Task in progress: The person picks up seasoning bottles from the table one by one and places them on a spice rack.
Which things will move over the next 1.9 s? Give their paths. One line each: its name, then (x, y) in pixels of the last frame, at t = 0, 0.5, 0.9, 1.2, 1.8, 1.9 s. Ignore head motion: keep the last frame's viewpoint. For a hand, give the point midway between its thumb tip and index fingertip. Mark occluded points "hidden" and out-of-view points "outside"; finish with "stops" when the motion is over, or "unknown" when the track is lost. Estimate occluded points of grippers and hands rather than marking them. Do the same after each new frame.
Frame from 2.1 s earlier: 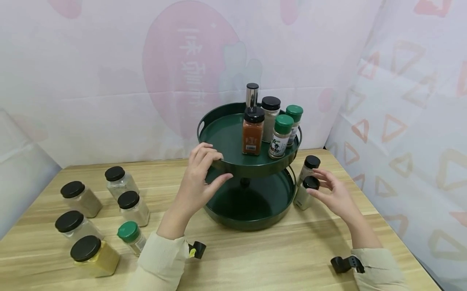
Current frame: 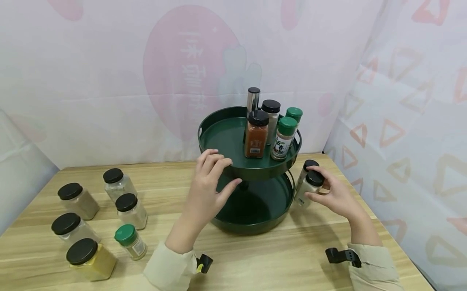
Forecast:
left hand: (230, 172) (240, 173) (241, 173) (222, 162) (207, 156) (206, 157)

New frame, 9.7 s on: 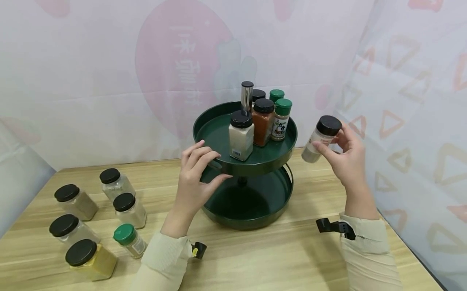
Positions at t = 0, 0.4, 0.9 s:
round black-capped bottle with white label: (321, 139) (321, 113) (283, 126)
right hand: (314, 131) (312, 106) (276, 119)

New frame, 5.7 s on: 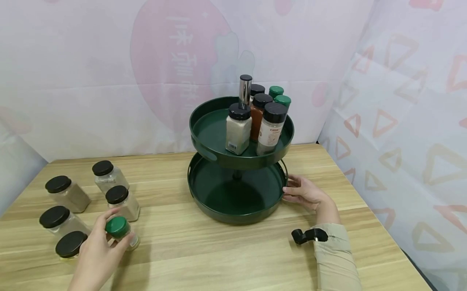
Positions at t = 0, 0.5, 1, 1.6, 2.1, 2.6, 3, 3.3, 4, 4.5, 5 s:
small green-capped spice bottle: (124, 233) (125, 232) (135, 215) (164, 191) (187, 174) (207, 172) (217, 176) (221, 178) stops
left hand: (121, 220) (121, 223) (133, 206) (161, 185) (184, 169) (204, 167) (216, 169) (219, 170) (220, 168) (220, 169) (179, 166)

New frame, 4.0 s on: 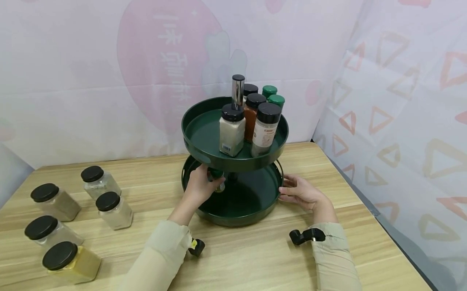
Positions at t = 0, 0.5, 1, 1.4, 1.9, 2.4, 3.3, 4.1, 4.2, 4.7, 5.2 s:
square black-lidded jar of beige powder: (115, 210) (115, 210) (115, 210) (115, 210) (115, 210) (119, 210) (130, 210) (134, 200) (135, 196) (155, 180) (178, 174)
left hand: (215, 170) (215, 171) (172, 169) (129, 168) (100, 187) (102, 199) (121, 199) (126, 188) (128, 184) (149, 171) (172, 166)

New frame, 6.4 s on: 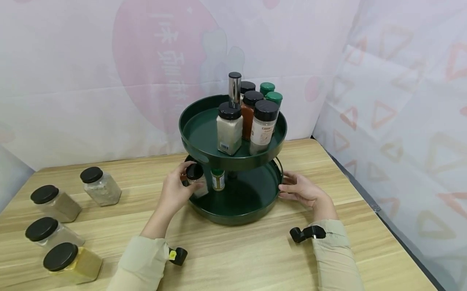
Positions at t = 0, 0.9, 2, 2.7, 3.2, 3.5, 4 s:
left hand: (194, 173) (193, 172) (125, 177) (72, 214) (70, 234) (76, 244) (77, 250)

